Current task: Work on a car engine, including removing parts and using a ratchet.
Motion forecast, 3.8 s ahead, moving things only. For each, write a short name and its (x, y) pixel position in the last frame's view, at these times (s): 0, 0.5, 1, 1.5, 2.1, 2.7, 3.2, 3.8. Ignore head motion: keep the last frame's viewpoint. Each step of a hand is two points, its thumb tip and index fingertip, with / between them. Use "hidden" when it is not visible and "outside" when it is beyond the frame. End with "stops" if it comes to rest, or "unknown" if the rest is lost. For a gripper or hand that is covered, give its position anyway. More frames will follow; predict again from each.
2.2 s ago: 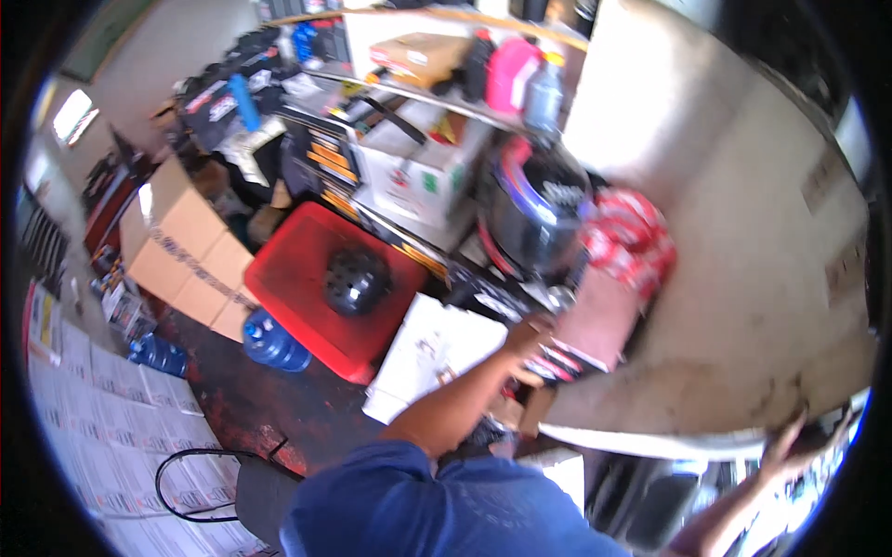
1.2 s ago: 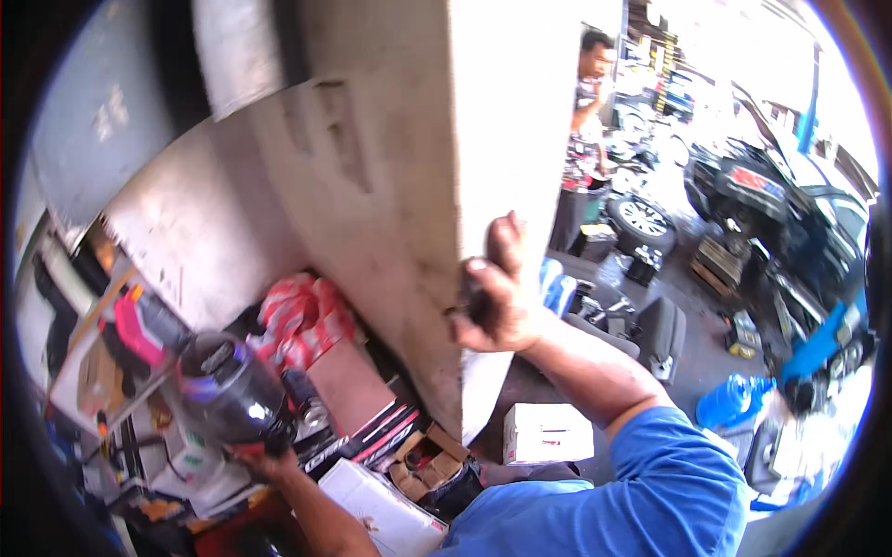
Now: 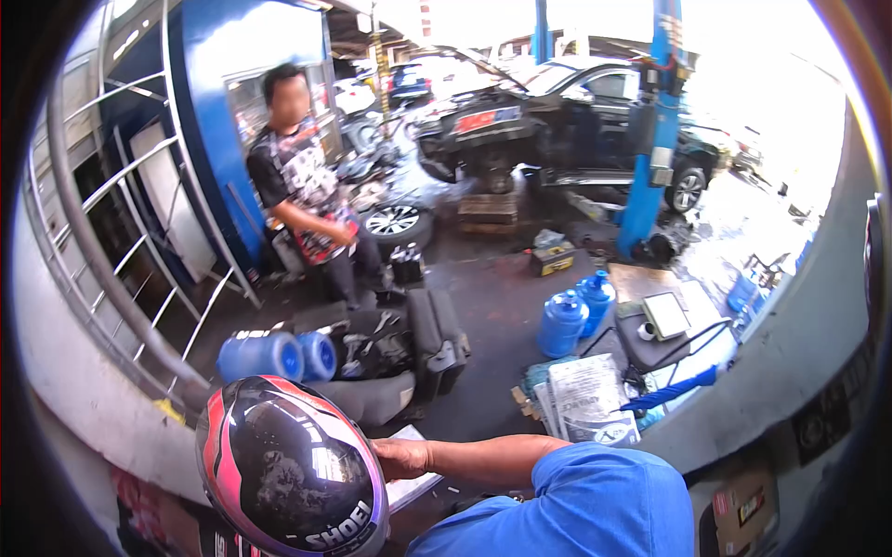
black Shoei helmet with red and purple stripes: (293, 471) (268, 264) (332, 396) (284, 523) hidden hidden hidden hidden
left hand: (272, 483)/(281, 465) (210, 380)/(235, 337) (273, 461)/(300, 428) outside/(267, 541) unknown
right hand: (374, 442)/(337, 452) (388, 250)/(344, 267) (434, 401)/(397, 400) (361, 520)/(341, 513) (428, 513)/(429, 493) (498, 504)/(513, 483) (492, 505)/(505, 485) (529, 467)/(534, 459)

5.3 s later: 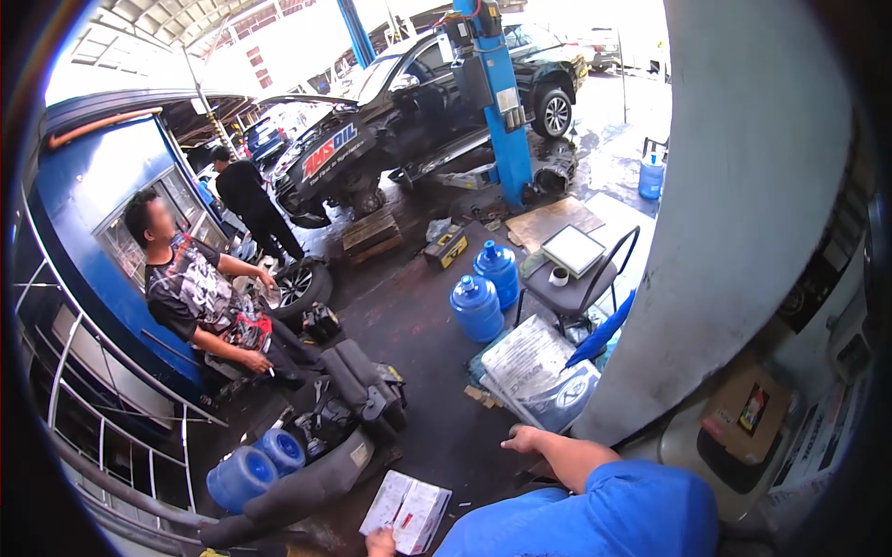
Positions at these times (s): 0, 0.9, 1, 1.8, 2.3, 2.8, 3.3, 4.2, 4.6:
left hand: (392, 524)/(383, 527) (398, 435)/(389, 438) (385, 429)/(379, 434) (366, 329)/(364, 338) (361, 278)/(357, 287) (344, 254)/(340, 263) (333, 249)/(331, 259) (313, 159)/(311, 163) (307, 153)/(306, 156)
right hand: (501, 445)/(513, 436) (567, 410)/(581, 412) (567, 406)/(576, 414) (494, 316)/(504, 320) (451, 263)/(460, 266) (430, 238)/(438, 243) (404, 210)/(409, 213) (324, 140)/(325, 139) (321, 138)/(322, 138)

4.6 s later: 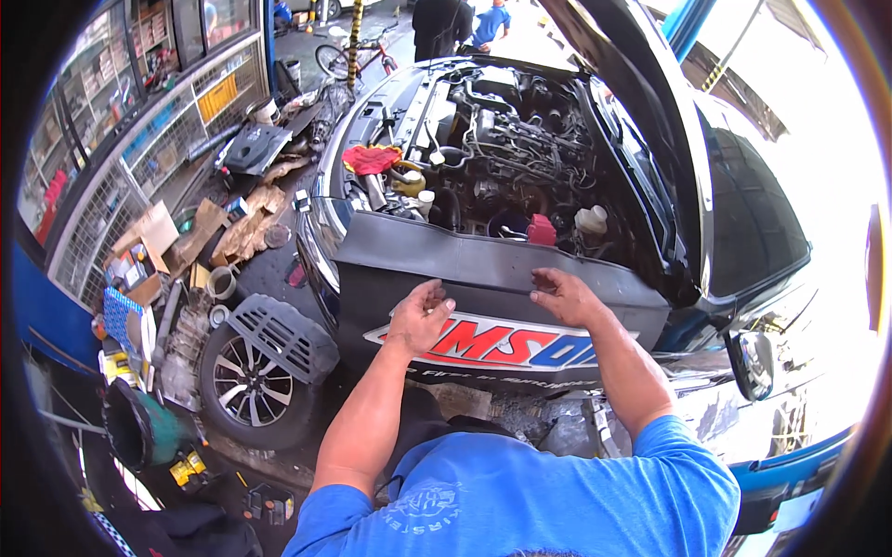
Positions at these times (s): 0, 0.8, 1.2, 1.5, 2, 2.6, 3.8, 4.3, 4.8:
left hand: (449, 304)/(436, 285) (456, 203)/(448, 192) (496, 217)/(493, 212) (501, 245)/(499, 246) (449, 221)/(449, 212) (380, 202)/(370, 180) (474, 200)/(473, 201) (495, 198)/(491, 199) (465, 202)/(462, 203)
right hand: (535, 295)/(538, 275) (530, 265)/(533, 254) (529, 246)/(529, 236) (528, 236)/(527, 229) (521, 199)/(522, 200) (501, 227)/(503, 224) (474, 203)/(476, 204) (500, 199)/(499, 204) (619, 182)/(629, 169)

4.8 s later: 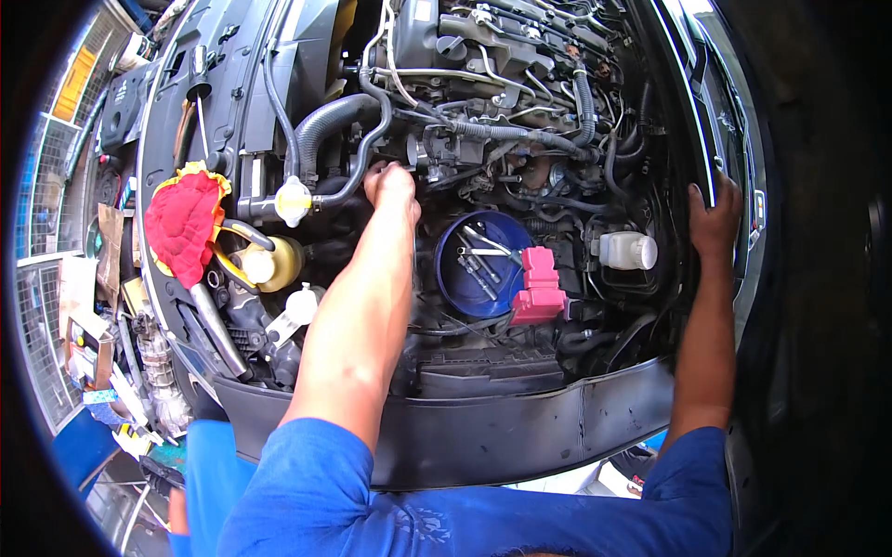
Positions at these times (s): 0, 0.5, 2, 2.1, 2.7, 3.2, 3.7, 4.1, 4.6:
left hand: (394, 164)/(390, 160) (400, 164)/(404, 159) (390, 177)/(385, 175) (390, 174)/(386, 172) (387, 180)/(380, 179) stops

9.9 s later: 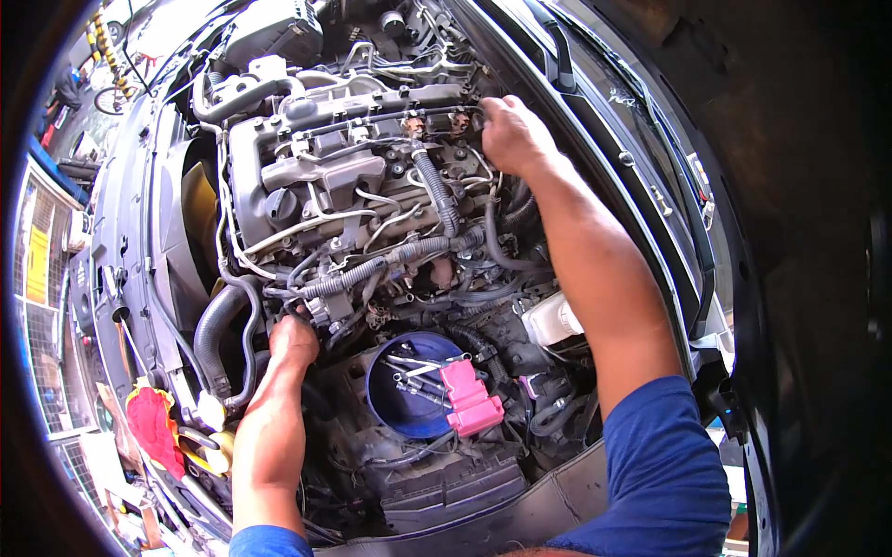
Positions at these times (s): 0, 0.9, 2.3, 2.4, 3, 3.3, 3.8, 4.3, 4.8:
left hand: (307, 331)/(300, 322) (316, 324)/(314, 313) (319, 320)/(319, 318) (319, 321)/(320, 320) (317, 321)/(319, 320) (319, 332)/(321, 328) (293, 304)/(286, 292) (293, 276)/(292, 266) (294, 273)/(280, 270)
right hand: (496, 122)/(489, 107) (623, 139)/(624, 128) (625, 138)/(625, 126) stops

